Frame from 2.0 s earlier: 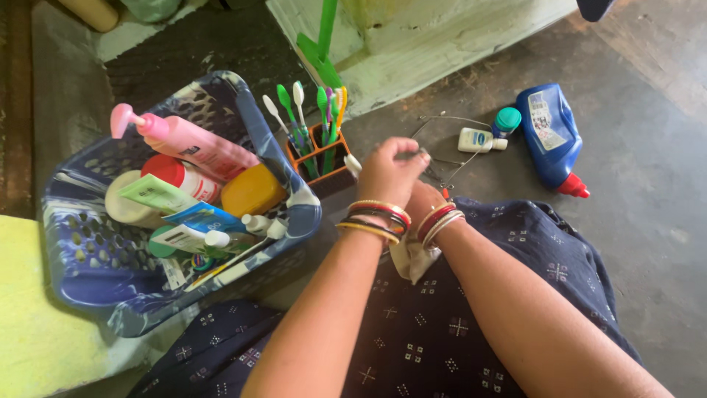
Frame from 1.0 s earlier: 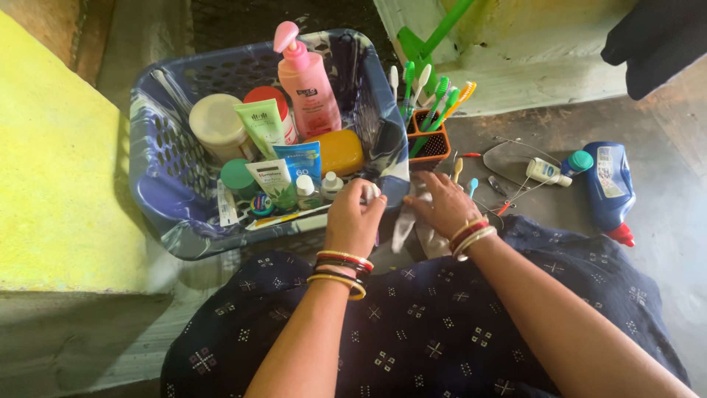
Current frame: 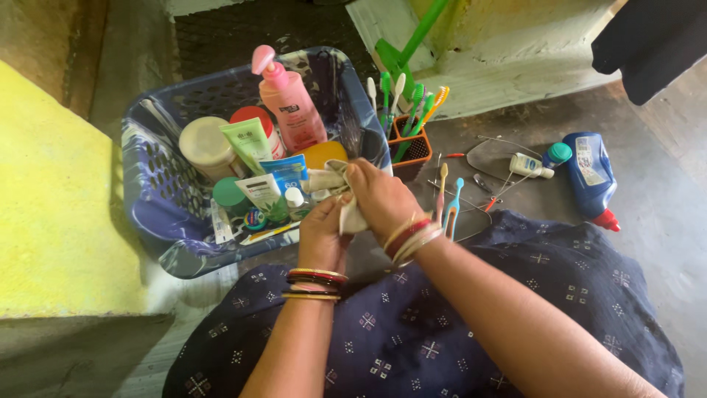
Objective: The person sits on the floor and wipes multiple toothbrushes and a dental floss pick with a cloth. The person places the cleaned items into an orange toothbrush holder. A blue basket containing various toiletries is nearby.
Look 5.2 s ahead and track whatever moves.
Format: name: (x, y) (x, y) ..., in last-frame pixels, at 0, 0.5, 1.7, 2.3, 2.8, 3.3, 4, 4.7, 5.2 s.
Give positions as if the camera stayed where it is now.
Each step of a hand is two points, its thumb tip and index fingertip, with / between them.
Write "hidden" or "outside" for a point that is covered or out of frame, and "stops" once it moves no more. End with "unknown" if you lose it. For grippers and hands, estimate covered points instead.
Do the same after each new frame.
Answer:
off-white cloth: (345, 199) (344, 215) (340, 217) (397, 119) (427, 95) (478, 107) (520, 112) (410, 134) (432, 120)
purple and white toothbrush: hidden hidden (290, 182) hidden hidden hidden hidden (382, 161) (370, 154)
left hand: (343, 197)/(353, 193) (319, 180)/(329, 180) (255, 167)/(263, 162) (390, 158)/(400, 154) (425, 142)/(426, 143) (446, 150)/(445, 143) (523, 160)/(511, 133) (368, 179)/(376, 160) (364, 172)/(358, 159)
right hand: (349, 166)/(350, 159) (329, 191)/(328, 182) (323, 229)/(334, 203) (387, 111)/(397, 65) (449, 123)/(447, 99) (492, 115)/(486, 108) (565, 61)/(551, 44) (413, 89)/(403, 96) (439, 81)/(443, 65)

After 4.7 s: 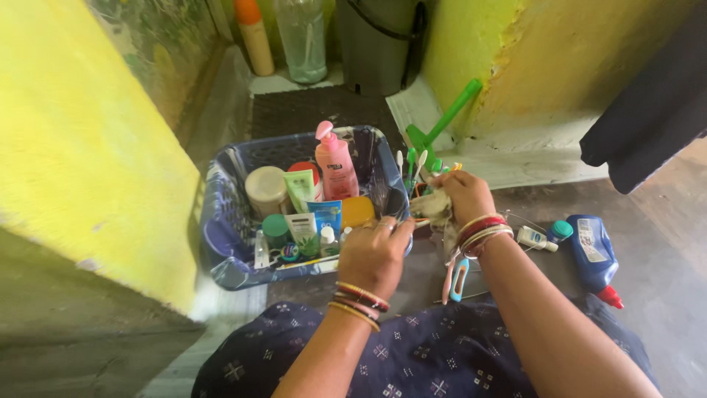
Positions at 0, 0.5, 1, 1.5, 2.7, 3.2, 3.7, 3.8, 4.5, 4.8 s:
off-white cloth: (435, 207) (453, 198) (468, 280) (432, 182) (498, 232) (499, 233) (498, 239) stops
purple and white toothbrush: (413, 224) (401, 218) (391, 225) (381, 233) (403, 171) (409, 173) (425, 186) stops
left hand: (401, 236)/(409, 222) (395, 232)/(392, 221) (406, 267)/(405, 257) (382, 222)/(384, 220) (404, 175)/(398, 171) (408, 169)/(404, 167) (415, 187)/(425, 151) (401, 193)/(423, 156) (459, 260)/(451, 256) (449, 299)/(434, 297)
right hand: (441, 173)/(432, 177) (461, 169)/(465, 158) (413, 266)/(408, 269) (443, 181)/(442, 163) (501, 232)/(498, 217) (501, 231)/(499, 218) (502, 234)/(500, 223) stops

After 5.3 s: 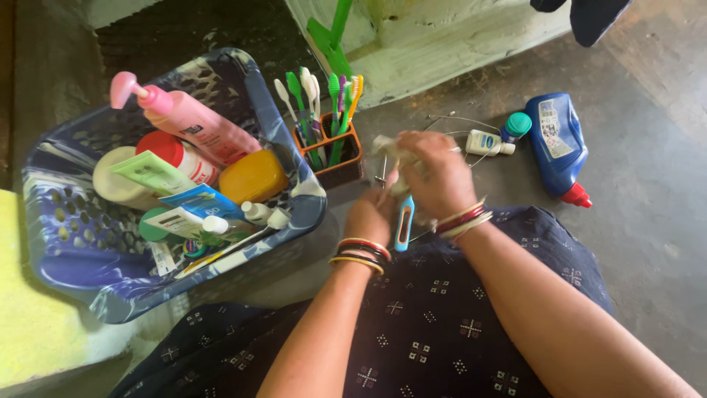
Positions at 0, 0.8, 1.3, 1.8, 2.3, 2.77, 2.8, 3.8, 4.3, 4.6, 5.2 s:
off-white cloth: (393, 158) (334, 170) (285, 176) (271, 168) (257, 215) (226, 201) (222, 204) (223, 209) (228, 179) (242, 176) (294, 225)
pink toothbrush with orange bristles: (387, 188) (329, 206) (291, 222) (303, 159) (292, 157) (267, 188) (264, 189) (254, 185) (272, 194) (271, 198) (279, 177)
left hand: (392, 195)/(391, 199) (328, 223)/(324, 224) (292, 239)/(291, 234) (280, 218)/(292, 237) (272, 220)/(286, 236) (232, 210)/(274, 223) (220, 206)/(270, 220) (235, 218)/(265, 225) (255, 223)/(295, 219) (254, 227)/(292, 221) (283, 227)/(294, 220)
right hand: (403, 165)/(401, 144) (345, 152)/(334, 141) (293, 172)/(288, 163) (284, 197)/(270, 184) (268, 210)/(244, 200) (254, 229)/(226, 209) (252, 233)/(223, 215) (266, 231)/(223, 214) (271, 194)/(235, 176) (282, 189)/(245, 174) (264, 195)/(272, 187)

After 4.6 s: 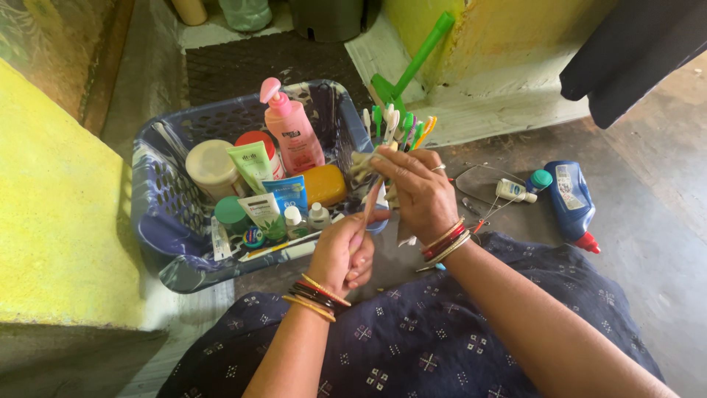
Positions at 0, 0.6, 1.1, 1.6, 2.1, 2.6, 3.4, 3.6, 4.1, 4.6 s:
off-white cloth: (365, 171) (385, 224) (356, 229) (292, 191) (379, 253) (349, 226) (466, 221) stops
pink toothbrush with orange bristles: (373, 197) (382, 182) (326, 210) (349, 202) (319, 214) (319, 206) (363, 117) (379, 124) (405, 126) (405, 146)
left hand: (356, 218)/(385, 220) (366, 228)/(370, 226) (311, 196)/(318, 203) (297, 191)/(301, 187) (291, 195)/(302, 201) (285, 193)/(296, 199) (352, 110)/(350, 118) (379, 105)/(370, 109) (407, 104)/(398, 109) (387, 131)/(379, 119)
right hand: (391, 189)/(372, 170) (370, 193)/(370, 191) (347, 230)/(356, 216) (317, 222)/(301, 180) (338, 233)/(334, 230) (350, 226)/(355, 202) (475, 210)/(473, 186) (472, 210)/(472, 184) (469, 206)/(473, 180) (466, 211)/(469, 186)

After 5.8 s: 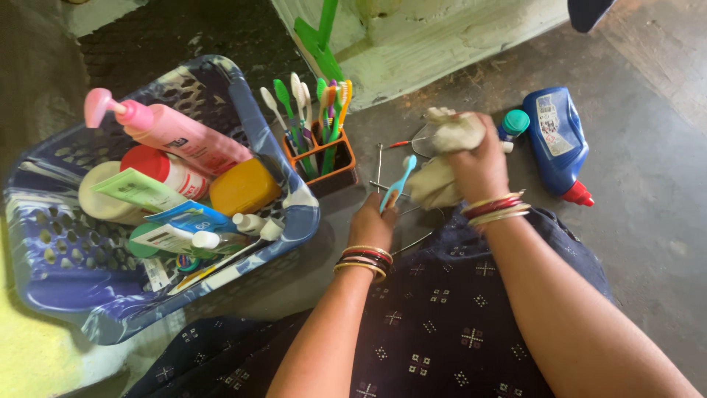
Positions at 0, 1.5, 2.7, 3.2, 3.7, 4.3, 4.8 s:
off-white cloth: (444, 155) (368, 196) (240, 311) (158, 333) (157, 332) (172, 241) (118, 307)
light blue toothbrush: (395, 187) (272, 257) (167, 270) (142, 257) (139, 273) (134, 296) (114, 284)
left hand: (395, 207)/(385, 202) (315, 239)/(299, 211) (166, 227)/(178, 211) (154, 227)/(173, 195) (192, 223)/(209, 192) (139, 238)/(157, 218) (158, 231)/(169, 213)
right hand: (444, 145)/(456, 118) (338, 165)/(325, 179) (250, 310)/(234, 289) (147, 343)/(100, 312) (147, 332)/(96, 309) (200, 281)/(165, 257) (166, 334)/(124, 334)

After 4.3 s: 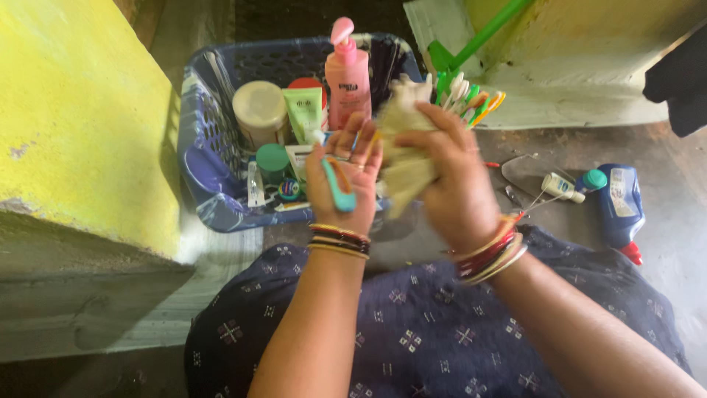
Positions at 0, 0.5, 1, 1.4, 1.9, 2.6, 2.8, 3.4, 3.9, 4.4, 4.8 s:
off-white cloth: (404, 144) (343, 174) (360, 175) (366, 184) (409, 145) (440, 139) (453, 120) (427, 128) (425, 125) (428, 136) (483, 201)
light blue toothbrush: (335, 177) (338, 157) (341, 136) (346, 139) (374, 125) (418, 156) (418, 160) (408, 172) (403, 170) (407, 177) (428, 169)
left hand: (313, 143)/(337, 134) (321, 146)/(346, 134) (333, 143)/(377, 123) (333, 143)/(372, 122) (376, 147)/(395, 167) (423, 174)/(402, 169) (420, 183)/(405, 177) (418, 187)/(407, 178) (413, 187)/(400, 184) (418, 192)/(406, 186) (422, 196)/(406, 186)
right hand: (401, 187)/(390, 154) (361, 215)/(341, 197) (373, 197)/(355, 174) (381, 205)/(361, 180) (419, 151)/(418, 120) (444, 169)/(437, 149) (437, 145)/(432, 129) (430, 159)/(413, 138) (427, 164)/(412, 141) (435, 167)/(419, 145) (478, 165)/(482, 145)

